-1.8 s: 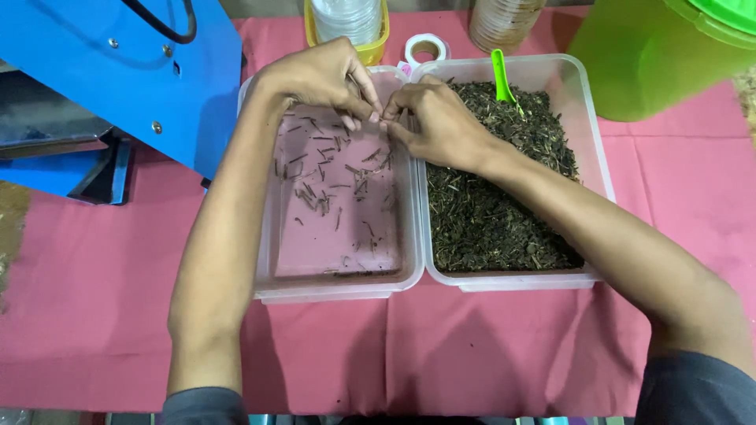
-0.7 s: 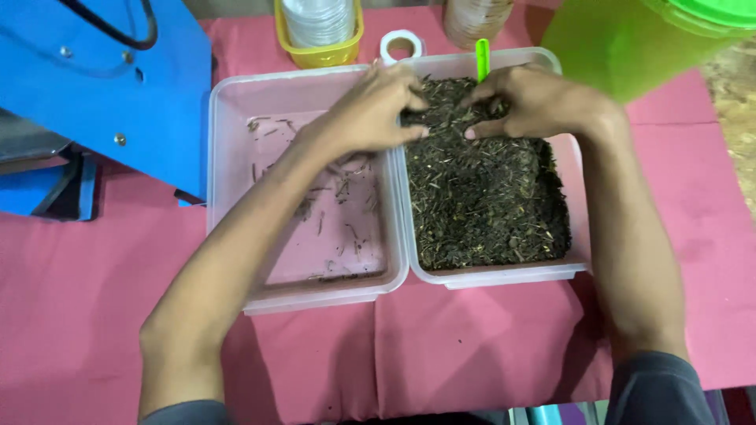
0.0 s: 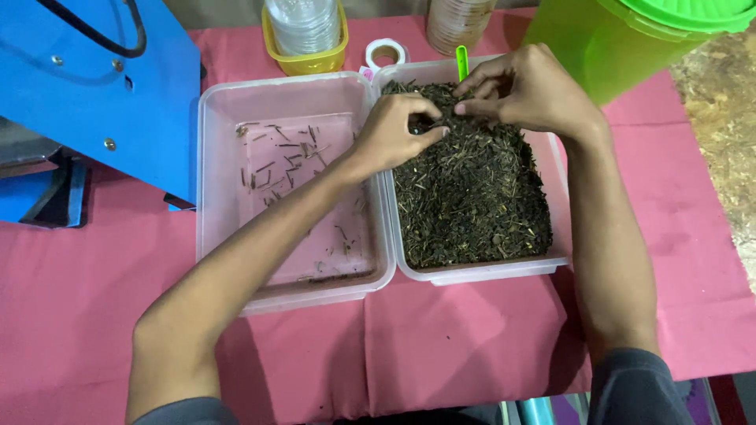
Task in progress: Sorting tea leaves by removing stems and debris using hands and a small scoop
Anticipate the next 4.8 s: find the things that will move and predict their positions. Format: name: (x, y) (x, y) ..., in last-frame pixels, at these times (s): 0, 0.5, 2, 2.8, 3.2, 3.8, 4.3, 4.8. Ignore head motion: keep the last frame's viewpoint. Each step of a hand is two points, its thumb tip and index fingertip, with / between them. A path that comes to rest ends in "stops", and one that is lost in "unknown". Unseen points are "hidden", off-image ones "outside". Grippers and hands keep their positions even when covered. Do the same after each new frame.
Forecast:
left hand: (447, 133)/(442, 117) (425, 130)/(432, 125) (437, 112)/(431, 104) (418, 97)/(426, 87) (421, 100)/(431, 89) (423, 98)/(420, 58) (437, 113)/(439, 103) (441, 122)/(438, 101)
right hand: (457, 112)/(458, 104) (450, 177)/(454, 152) (444, 92)/(443, 88) (446, 140)/(452, 113) (503, 117)/(483, 112) (467, 133)/(455, 118) (446, 109)/(444, 90) (440, 106)/(441, 103)

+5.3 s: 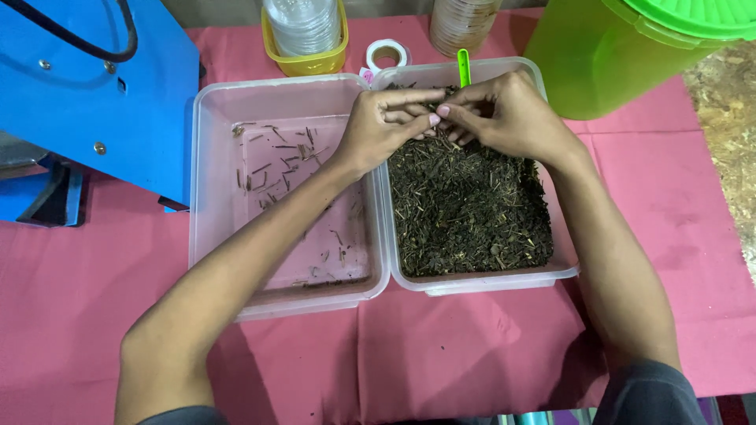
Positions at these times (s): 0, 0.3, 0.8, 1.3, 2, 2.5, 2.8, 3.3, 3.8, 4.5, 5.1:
small green plastic scoop: (465, 78) (465, 78) (465, 78) (466, 83) (481, 87) (465, 85) (467, 107) (459, 125) (455, 153) (513, 163) (473, 105)
left hand: (436, 124)/(441, 92) (434, 123)/(438, 102) (435, 117)/(439, 108) (431, 103)/(429, 102) (429, 109)/(432, 104) (424, 104)/(430, 99) (427, 113)/(433, 103) (423, 109)/(431, 101) (425, 111)/(432, 105) (428, 111)/(430, 101) (421, 102)/(426, 98)
right hand: (438, 115)/(433, 118) (437, 118)/(437, 126) (437, 123)/(439, 118) (463, 83)/(493, 75) (474, 91)/(474, 92) (478, 94)/(467, 77) (493, 113)/(477, 103) (464, 126)/(457, 115) (465, 172)/(444, 147) (534, 175)/(511, 157) (483, 128)/(470, 94)

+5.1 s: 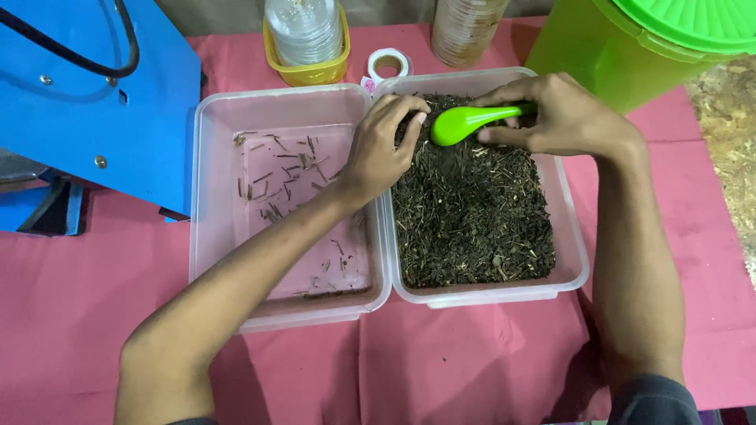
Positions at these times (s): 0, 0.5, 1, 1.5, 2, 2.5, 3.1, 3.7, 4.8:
small green plastic scoop: (474, 118) (463, 99) (491, 104) (532, 91) (523, 112) (506, 114) (477, 96) (500, 93) (487, 90)
left hand: (422, 114)/(426, 111) (424, 118)/(433, 117) (423, 122)/(429, 118) (425, 124)/(430, 119) (429, 124)/(433, 122) (433, 128)/(438, 124) (429, 103)/(429, 94) (426, 109)/(437, 106) (427, 120)/(437, 106)
right hand: (484, 140)/(471, 106) (472, 108)/(471, 116) (507, 104)/(513, 100) (530, 63)/(552, 83) (514, 94)/(545, 105) (491, 105)/(500, 126) (456, 102)/(476, 105) (481, 99)/(475, 65) (442, 133)/(452, 118)

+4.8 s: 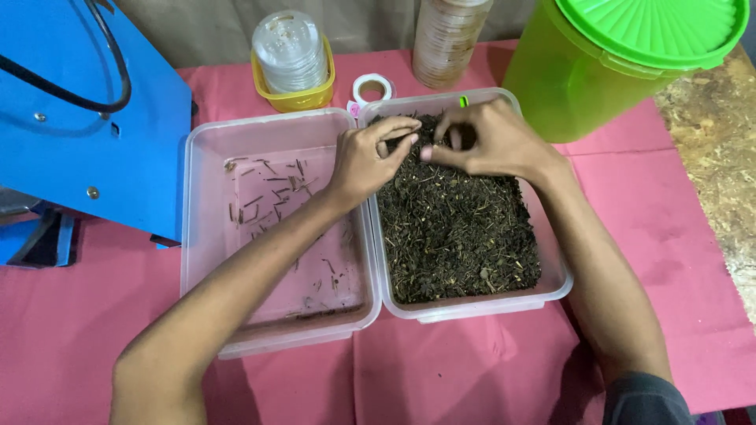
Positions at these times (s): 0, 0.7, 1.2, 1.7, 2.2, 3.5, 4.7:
small green plastic scoop: (465, 109) (465, 109) (465, 109) (465, 109) (465, 109) (472, 129) (468, 135)
left hand: (411, 139)/(420, 126) (403, 129)/(407, 117) (410, 126)/(412, 114) (411, 130)/(416, 122) (412, 136)/(420, 130) (422, 150)/(423, 138) (415, 145)/(422, 135)
right hand: (425, 152)/(434, 136) (432, 143)/(424, 135) (432, 160)/(425, 146) (431, 192)/(425, 145) (446, 127)/(435, 118) (460, 132)/(453, 119) (460, 102)/(459, 111)

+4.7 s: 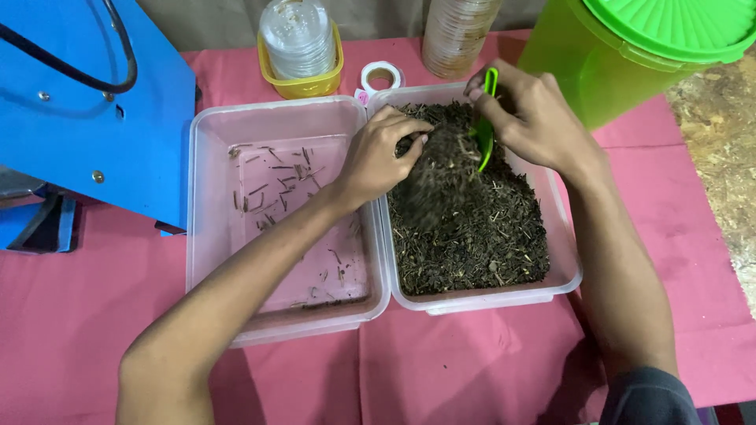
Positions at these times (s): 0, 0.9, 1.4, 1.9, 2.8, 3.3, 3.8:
small green plastic scoop: (486, 125) (498, 136) (490, 126) stops
left hand: (425, 137)/(432, 127) (419, 138)/(432, 121) (417, 137)/(431, 126) (408, 132)/(420, 122) (420, 132)/(427, 120) stops
right hand: (475, 92)/(473, 102) (490, 124)/(478, 122) (447, 137)/(443, 134) (456, 134)/(441, 127) (470, 126)/(436, 112) (489, 144)/(475, 129) (485, 143)/(479, 140)

